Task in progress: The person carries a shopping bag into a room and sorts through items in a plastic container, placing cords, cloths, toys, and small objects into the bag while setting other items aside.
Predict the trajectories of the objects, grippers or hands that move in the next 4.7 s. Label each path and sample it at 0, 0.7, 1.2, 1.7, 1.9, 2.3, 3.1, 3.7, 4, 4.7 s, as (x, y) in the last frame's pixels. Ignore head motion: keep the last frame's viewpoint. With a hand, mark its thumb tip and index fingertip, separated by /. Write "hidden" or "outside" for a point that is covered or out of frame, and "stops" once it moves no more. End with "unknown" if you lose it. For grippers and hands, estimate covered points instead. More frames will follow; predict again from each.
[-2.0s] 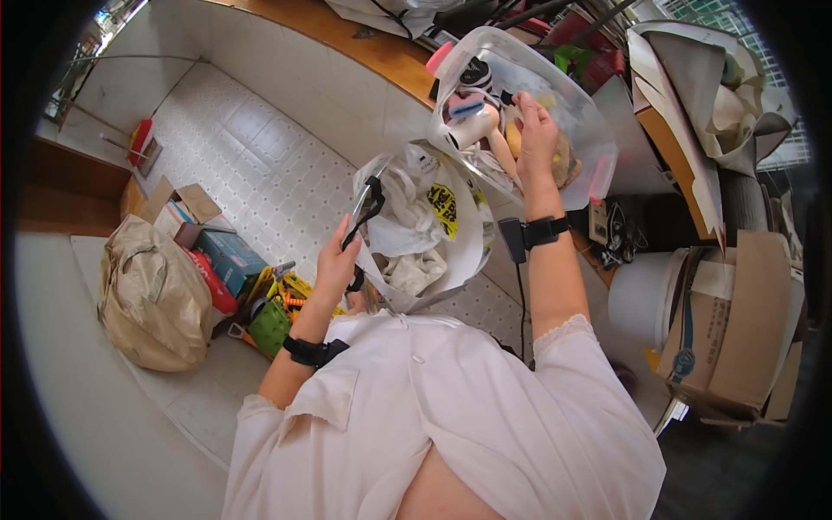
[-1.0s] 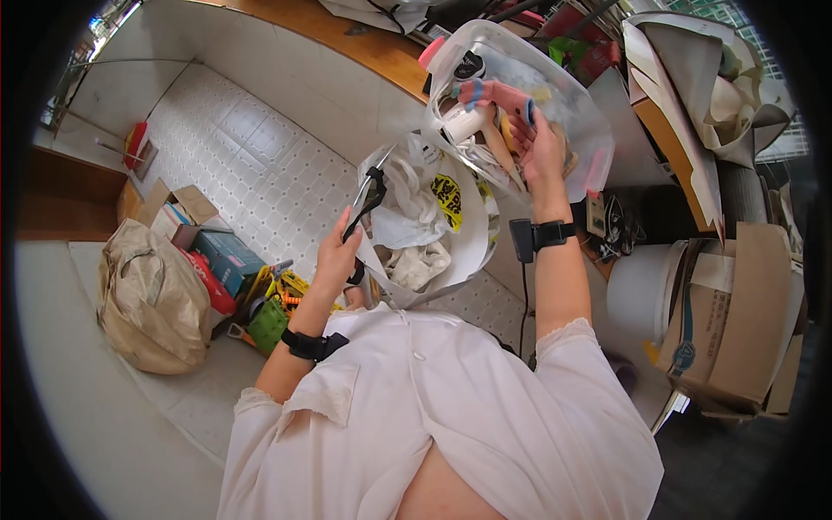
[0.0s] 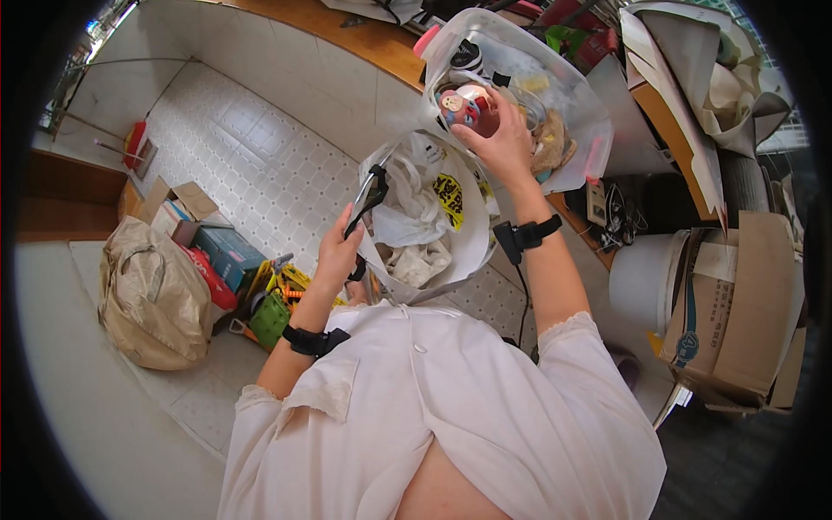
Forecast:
pink and blue cartoon sock: (469, 110) (524, 142) hidden hidden hidden (513, 163) (606, 189) stops
plush bear-face pouch: (553, 139) (553, 139) (553, 139) (553, 139) (553, 139) (553, 139) (553, 139) (551, 129) (547, 132) (583, 115)
right hand: (468, 123)/(489, 93) (527, 124)/(535, 123) (476, 121)/(459, 94) (518, 112)/(518, 92) (533, 127)/(534, 107) (529, 157)/(534, 144) (640, 201)/(645, 197) (545, 140)/(546, 131) (538, 149)/(551, 145) (615, 129)/(611, 118)

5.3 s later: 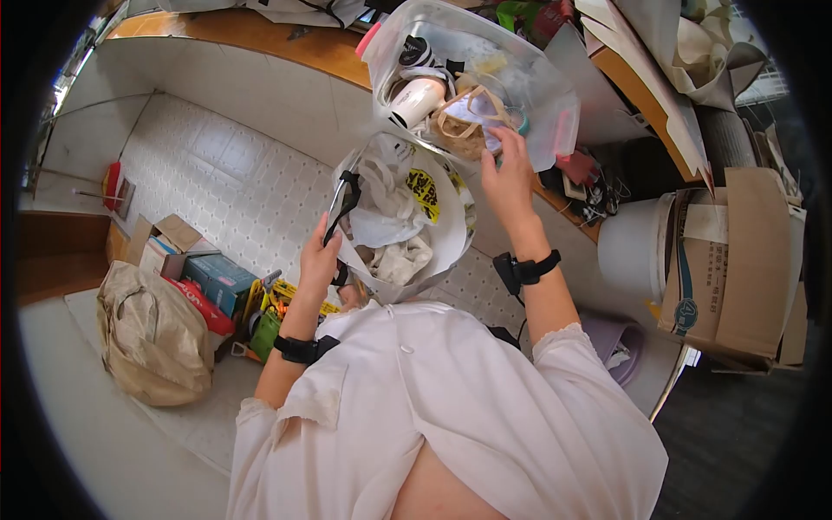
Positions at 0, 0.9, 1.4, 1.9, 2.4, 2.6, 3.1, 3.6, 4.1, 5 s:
plush bear-face pouch: (471, 120) (491, 150) (487, 167) (472, 200) (595, 180) stops
white and pink hair dryer with cord: (419, 100) (419, 100) (419, 100) (419, 100) (419, 100) (419, 100) (421, 99) (436, 97) (418, 99) (470, 58)
right hand: (482, 155)/(485, 133) (525, 142)/(504, 127) (508, 158)/(495, 143) (501, 184)/(490, 170) (630, 191)/(630, 186) (578, 180)/(565, 178) (481, 143)/(487, 136) (514, 96)/(517, 88) (454, 120)/(463, 107) (477, 101)/(492, 93)

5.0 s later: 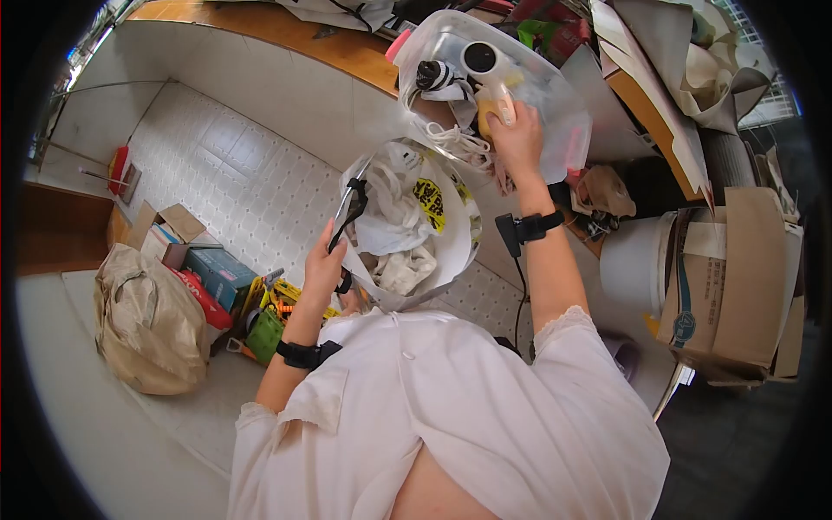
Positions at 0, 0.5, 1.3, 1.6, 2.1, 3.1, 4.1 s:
white and pink hair dryer with cord: (489, 71) (484, 71) (662, 43) (742, 180) (509, 73) (591, 44) (740, 209)
right hand: (493, 113)/(508, 106) (490, 111)/(503, 96) (618, 93)/(652, 76) (683, 215)/(707, 199) (502, 117)/(507, 104) (560, 103)/(587, 85) (710, 234)/(704, 213)

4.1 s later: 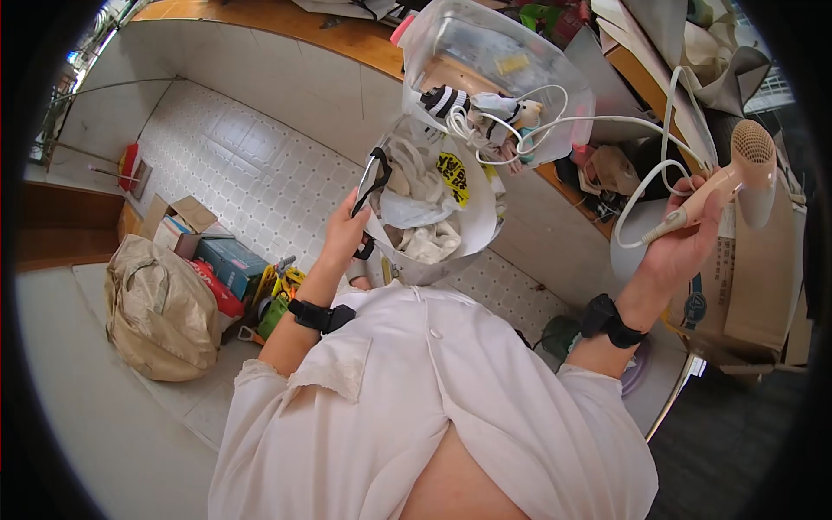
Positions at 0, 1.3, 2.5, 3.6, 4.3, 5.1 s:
white and pink hair dryer with cord: (744, 172) (633, 165) (626, 170) stops
white cloth with black trim: (493, 116) (493, 116) (484, 188) (408, 211) (408, 221) (408, 221)
right hand: (717, 195)/(711, 179) (628, 178)/(627, 177) (503, 182)/(492, 174) (463, 204)/(448, 198) (532, 201)/(529, 201) (668, 209)/(656, 203)

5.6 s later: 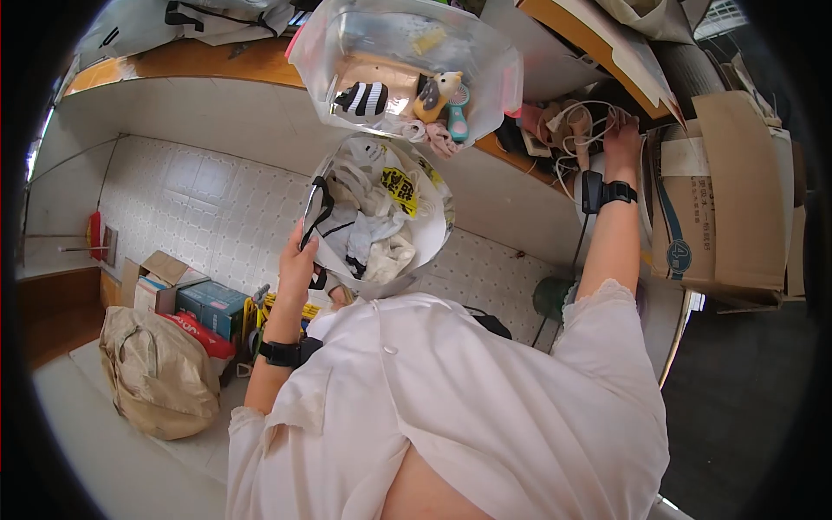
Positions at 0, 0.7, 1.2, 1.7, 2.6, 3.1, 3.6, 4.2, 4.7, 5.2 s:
white shopping bag with black handles: (381, 214) (375, 208) (373, 210) (369, 209) (369, 210) (369, 209) (366, 211) (366, 209) (356, 211) (356, 213)
yellow and gray animal sock: (437, 95) (437, 95) (437, 95) (420, 91) (413, 145) (315, 241) stops
pale pink socks with yellow dot: (437, 138) (437, 138) (437, 138) (437, 138) (431, 132) (428, 129) (429, 100) (396, 117) (387, 151) (353, 193)
left hand: (316, 240)/(307, 220) (312, 237)/(301, 219) (313, 239)/(302, 220) (310, 240)/(299, 221) (312, 239)/(301, 221) (312, 241)/(302, 222) (309, 244)/(298, 225) (309, 238)/(298, 220) (304, 240)/(295, 223) (301, 243)/(289, 226)
right hand: (638, 114)/(629, 105) (625, 101)/(618, 99) (563, 99)/(575, 86) (440, 89)/(439, 74) (422, 159)/(429, 123) (420, 140)/(425, 121) (441, 87)/(440, 85) (415, 129)/(410, 109) (393, 159)/(384, 155) (358, 239)/(350, 229)

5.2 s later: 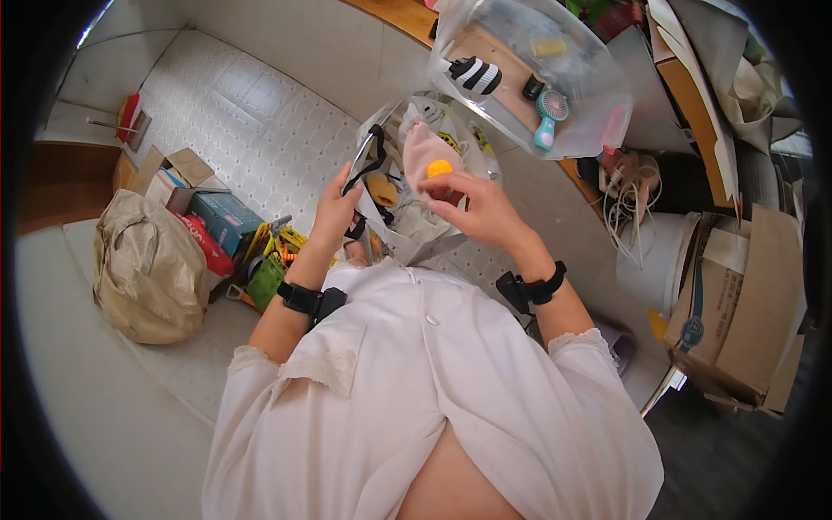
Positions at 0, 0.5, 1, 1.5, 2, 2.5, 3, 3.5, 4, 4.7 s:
white shopping bag with black handles: (426, 178) (427, 177) (430, 173) (428, 176) (428, 178) (439, 193) (420, 174) (417, 176) (411, 168) (429, 173)
yellow and gray animal sock: (381, 190) (381, 190) (381, 190) (381, 190) (381, 190) (381, 190) (381, 190) (368, 192) (390, 172) (656, 213)
pale pink socks with yellow dot: (430, 159) (396, 178) (396, 178) (396, 178) (396, 178) (406, 181) (417, 185) (404, 196) (392, 205) (607, 222)
black and white striped socks: (476, 74) (485, 67) (484, 141) (505, 152) (466, 178) hidden hidden hidden hidden (629, 259)
left hand: (361, 188)/(352, 166) (359, 192)/(351, 170) (362, 183)/(352, 161) (364, 184)/(357, 163) (362, 187)/(353, 166) (374, 194)/(368, 169) (356, 186)/(346, 163) (353, 189)/(345, 161) (339, 176)/(333, 153) (359, 169)/(359, 148)
right hand: (436, 206)/(430, 193) (489, 79)/(503, 61) (497, 142)/(492, 145) (529, 146)/(504, 148) (474, 170)/(472, 183) (413, 202)/(409, 194) (439, 191)/(440, 184) (388, 188)/(398, 182) (417, 184)/(424, 180) (655, 237)/(649, 226)

